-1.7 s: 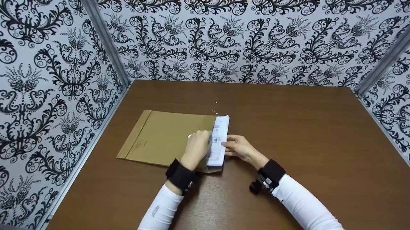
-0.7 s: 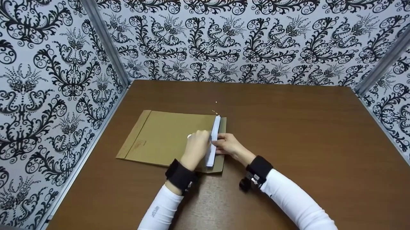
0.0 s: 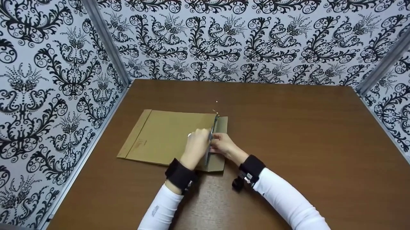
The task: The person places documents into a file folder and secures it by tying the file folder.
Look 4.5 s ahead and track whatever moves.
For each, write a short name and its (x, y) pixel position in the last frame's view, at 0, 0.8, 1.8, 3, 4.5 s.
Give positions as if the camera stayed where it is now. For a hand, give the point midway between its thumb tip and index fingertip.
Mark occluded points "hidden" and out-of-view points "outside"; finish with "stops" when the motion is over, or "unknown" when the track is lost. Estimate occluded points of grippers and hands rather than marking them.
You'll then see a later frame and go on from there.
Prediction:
left hand: (210, 139) (211, 138) (211, 139) (200, 146) (192, 147)
right hand: (209, 142) (206, 142) (223, 144) (229, 147) (219, 153)

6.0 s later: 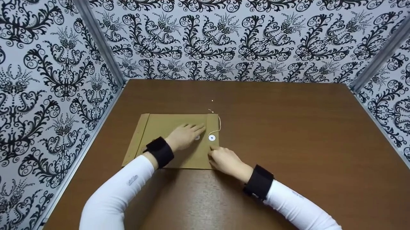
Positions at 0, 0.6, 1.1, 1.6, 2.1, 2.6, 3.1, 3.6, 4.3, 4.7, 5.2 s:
brown string-tie file folder: (174, 141) (174, 140) (174, 140) (175, 141) (186, 144) (198, 150) (212, 156) (228, 160) (241, 159) stops
left hand: (202, 134) (210, 130) (211, 126) (211, 126) (217, 124) (218, 124) (220, 126) (221, 130) unknown
right hand: (213, 162) (211, 166) (211, 165) (213, 163) (227, 158) (239, 153) (249, 145) (250, 134) (251, 130) (247, 133) (247, 134)

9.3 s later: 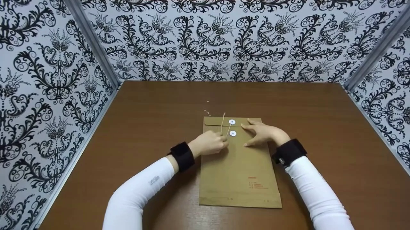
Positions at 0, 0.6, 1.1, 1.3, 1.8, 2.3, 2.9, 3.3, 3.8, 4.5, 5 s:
left hand: (224, 147) (227, 159) (232, 164) (237, 164) (246, 162) (243, 160) (223, 133) (226, 131) (229, 131) stops

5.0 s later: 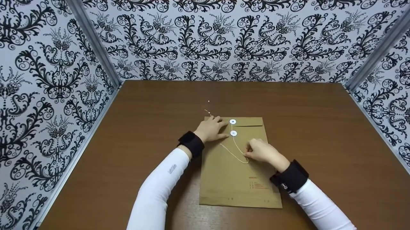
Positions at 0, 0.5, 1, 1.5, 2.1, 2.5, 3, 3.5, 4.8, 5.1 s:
right hand: (248, 157) (253, 152) (255, 148) (259, 142) (257, 128) (253, 124) (246, 120) (241, 117) (231, 116) (236, 115)

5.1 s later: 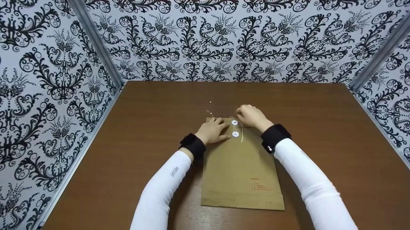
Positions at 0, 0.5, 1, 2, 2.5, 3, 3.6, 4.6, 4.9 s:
left hand: (231, 132) (231, 132) (232, 132) (234, 129) (228, 125) (223, 129) (217, 129) (215, 138) (217, 144)
right hand: (237, 116) (245, 126) (248, 135) stops

